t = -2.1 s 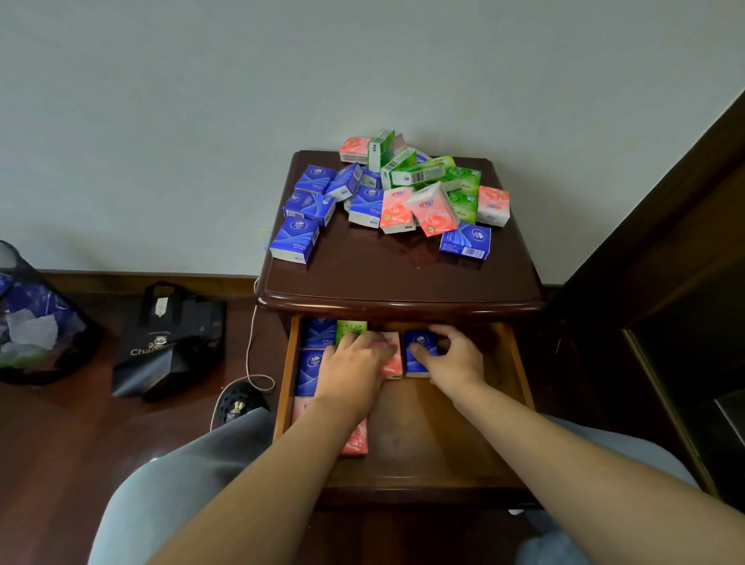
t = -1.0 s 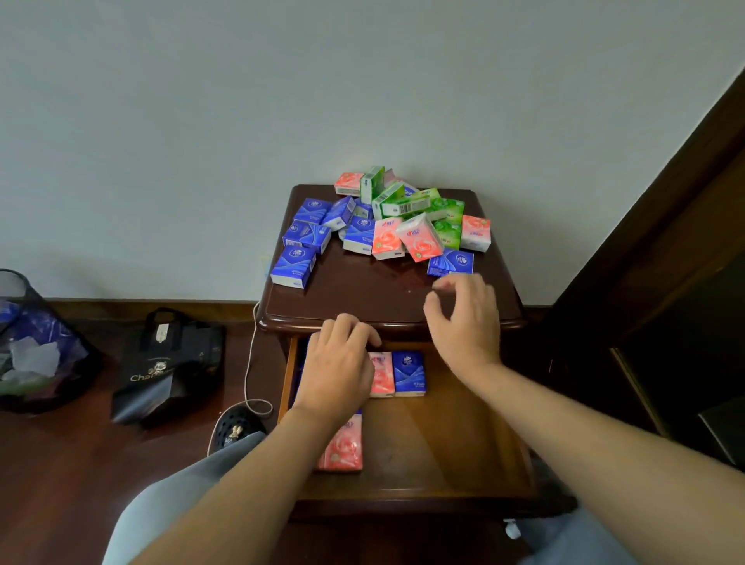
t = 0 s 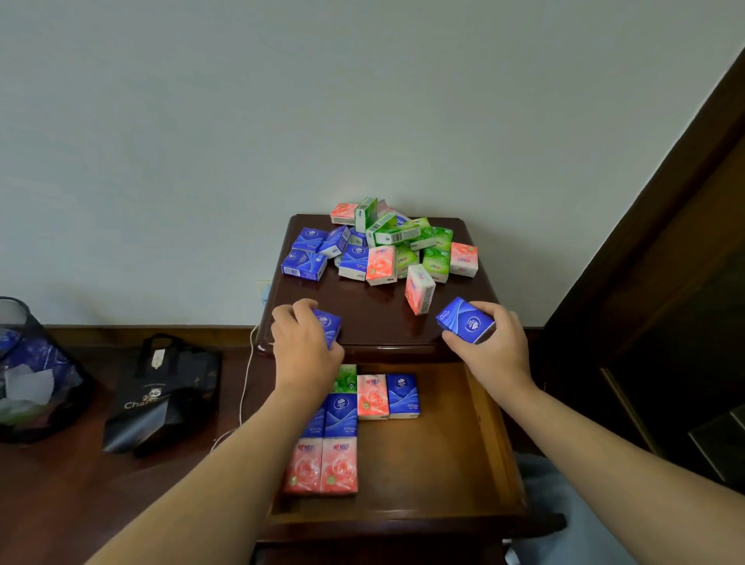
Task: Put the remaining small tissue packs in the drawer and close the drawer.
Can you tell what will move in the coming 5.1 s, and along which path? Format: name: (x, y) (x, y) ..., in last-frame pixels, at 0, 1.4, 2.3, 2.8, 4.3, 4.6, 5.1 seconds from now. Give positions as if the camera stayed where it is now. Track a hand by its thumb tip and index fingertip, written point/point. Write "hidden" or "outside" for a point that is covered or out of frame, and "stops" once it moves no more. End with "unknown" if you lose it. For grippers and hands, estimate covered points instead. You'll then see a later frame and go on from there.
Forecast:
blue tissue pack: (464, 320) (373, 441) (369, 448) (369, 448) (369, 448) (369, 403) (368, 378)
blue tissue pack: (325, 326) (328, 433) (391, 428) (405, 441) (402, 402) (402, 399) (399, 377)
left hand: (332, 343)/(312, 307) (342, 428)/(325, 402) (348, 429)/(347, 414) (364, 444)/(363, 441) (366, 448)/(368, 445) (359, 453)/(350, 429) (364, 458)/(349, 429)
right hand: (444, 332)/(475, 303) (371, 436)/(390, 434) (375, 456)/(380, 395) (393, 463)/(404, 406) (380, 432)/(428, 387) (377, 420)/(418, 387) (377, 393)/(412, 371)

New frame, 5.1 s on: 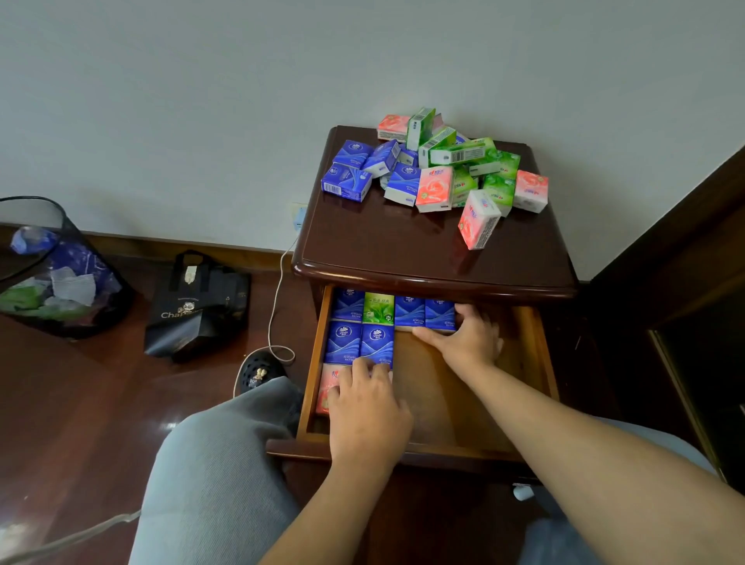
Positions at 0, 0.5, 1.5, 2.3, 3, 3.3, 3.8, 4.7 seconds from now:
pink tissue pack: (478, 219) (478, 219) (469, 242) (463, 245) (417, 357) (411, 351) stops
blue tissue pack: (346, 182) (346, 182) (350, 172) (377, 268) (341, 367) (341, 363) (346, 362) (473, 350)
left hand: (400, 390)/(385, 360) (402, 386)/(386, 356) (372, 212)/(356, 169) (392, 279)/(354, 241) (376, 369)/(342, 344) (356, 360)/(333, 340) (351, 356)/(337, 335) (396, 388)/(387, 367)
right hand: (414, 328)/(452, 310) (442, 322)/(469, 325) (458, 248)/(475, 224) (451, 250)/(468, 238) (418, 354)/(426, 358) (416, 352)/(431, 354) (422, 344)/(427, 346) (458, 360)/(482, 347)

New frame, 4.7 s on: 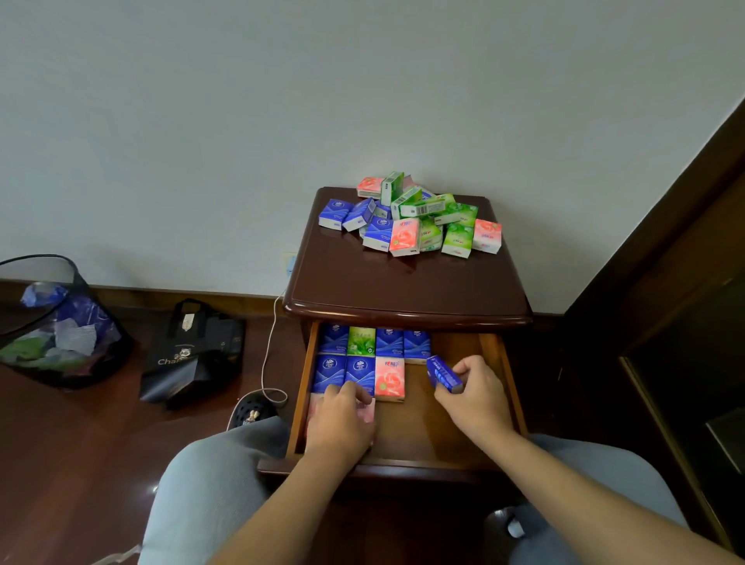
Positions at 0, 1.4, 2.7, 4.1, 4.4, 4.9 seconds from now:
blue tissue pack: (443, 374) (419, 377) stops
pink tissue pack: (404, 237) (404, 237) (412, 245) (445, 262) (432, 340) (390, 418)
blue tissue pack: (378, 233) (378, 233) (378, 233) (382, 287) (358, 345) (345, 375)
left hand: (376, 412)/(368, 394) (390, 388)/(393, 360) (382, 289)/(359, 255) (384, 310)/(371, 277) (376, 362)/(347, 335) (361, 389)/(327, 365)
right hand: (432, 385)/(452, 372) (409, 401)/(429, 367) (415, 247)/(435, 241) (433, 248)/(447, 243) (427, 318)/(431, 319) (382, 419)/(396, 410)

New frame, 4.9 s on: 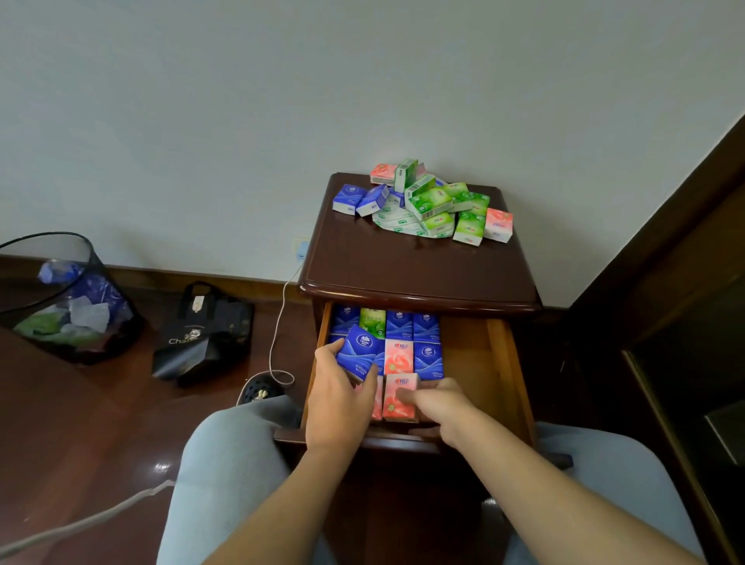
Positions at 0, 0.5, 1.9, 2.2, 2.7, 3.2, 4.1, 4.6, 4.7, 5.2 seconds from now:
blue tissue pack: (360, 352) (363, 353) (436, 403) (430, 404) stops
green tissue pack: (431, 203) (431, 203) (431, 203) (431, 203) (431, 203) (431, 203) (431, 203) (433, 201) (433, 205) (419, 231)
left hand: (374, 366)/(343, 342) (380, 369)/(348, 344) (373, 408)/(376, 376) (376, 407)/(376, 375) (398, 416)/(399, 378) (414, 406)/(405, 370) (431, 258)/(417, 228) (440, 225)/(431, 204) (440, 225)/(428, 208) (423, 249)/(408, 224)
right hand: (392, 397)/(406, 389) (388, 397)/(407, 394) (428, 403)/(450, 386) (423, 400)/(445, 392) (426, 394)/(445, 383) (444, 351)/(456, 357) (454, 254)/(473, 242) (450, 253)/(474, 234) (450, 252)/(471, 238) (457, 255)/(484, 228)

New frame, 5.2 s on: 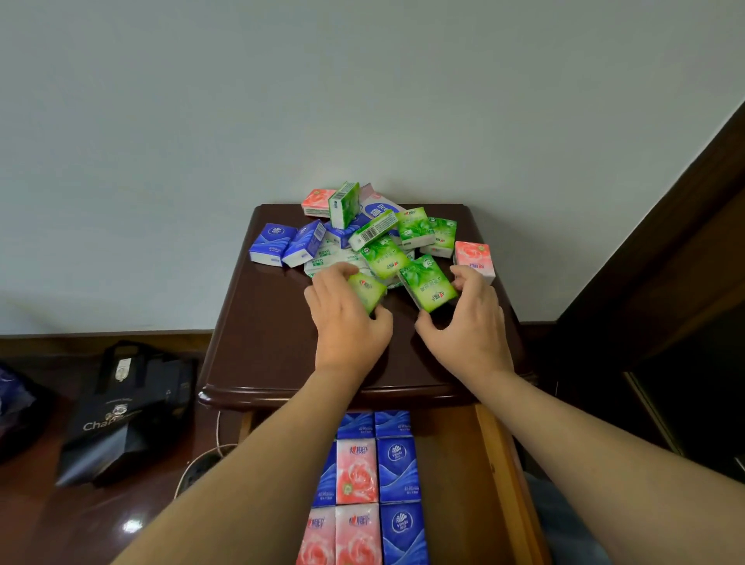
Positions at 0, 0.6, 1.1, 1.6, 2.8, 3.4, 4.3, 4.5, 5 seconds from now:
green tissue pack: (427, 283) (460, 364) (453, 470) (431, 438) stops
green tissue pack: (365, 289) (364, 424) (352, 501) (356, 486) (474, 456) (470, 440) stops
pink tissue pack: (474, 260) (474, 260) (474, 260) (474, 260) (474, 260) (474, 260) (474, 260) (473, 270) (385, 331)
left hand: (374, 311)/(350, 279) (390, 436)/(354, 386) (396, 516)/(359, 469) (356, 464)/(355, 439) (434, 481)/(449, 435) (430, 480)/(447, 434) (396, 374)/(372, 327) (396, 374)/(372, 326) (327, 348)/(293, 310)
right hand: (421, 315)/(452, 274) (439, 377)/(467, 333) (445, 455)/(474, 428) (441, 430)/(452, 418) (477, 488)/(476, 438) (468, 463)/(466, 421) (451, 299)/(457, 263) (454, 303)/(465, 292) (374, 358)/(388, 307)

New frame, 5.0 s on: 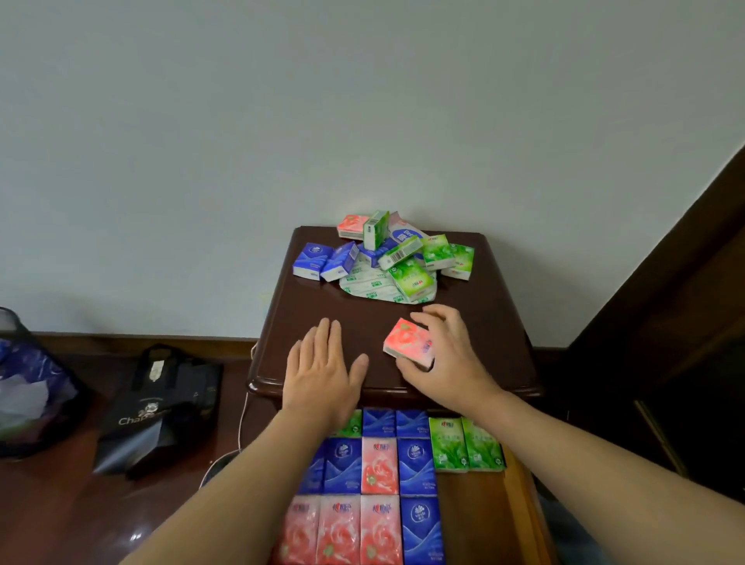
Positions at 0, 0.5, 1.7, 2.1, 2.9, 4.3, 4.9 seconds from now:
pink tissue pack: (410, 341) (405, 325) (452, 391) (470, 504) (456, 498) (460, 509) (459, 502)
blue tissue pack: (339, 261) (339, 261) (354, 425) (379, 502) (390, 503) (491, 506) (493, 498)
left hand: (360, 352)/(330, 319) (354, 301)/(357, 275) (375, 426)/(347, 406) (401, 499)/(367, 480) (402, 507)/(387, 484) (450, 529)/(449, 483) (458, 545)/(467, 498)
right hand: (400, 363)/(413, 320) (384, 340)/(400, 299) (446, 399)/(443, 381) (466, 491)/(471, 467) (445, 530)/(464, 480) (463, 487)/(482, 462) (476, 508)/(477, 453)

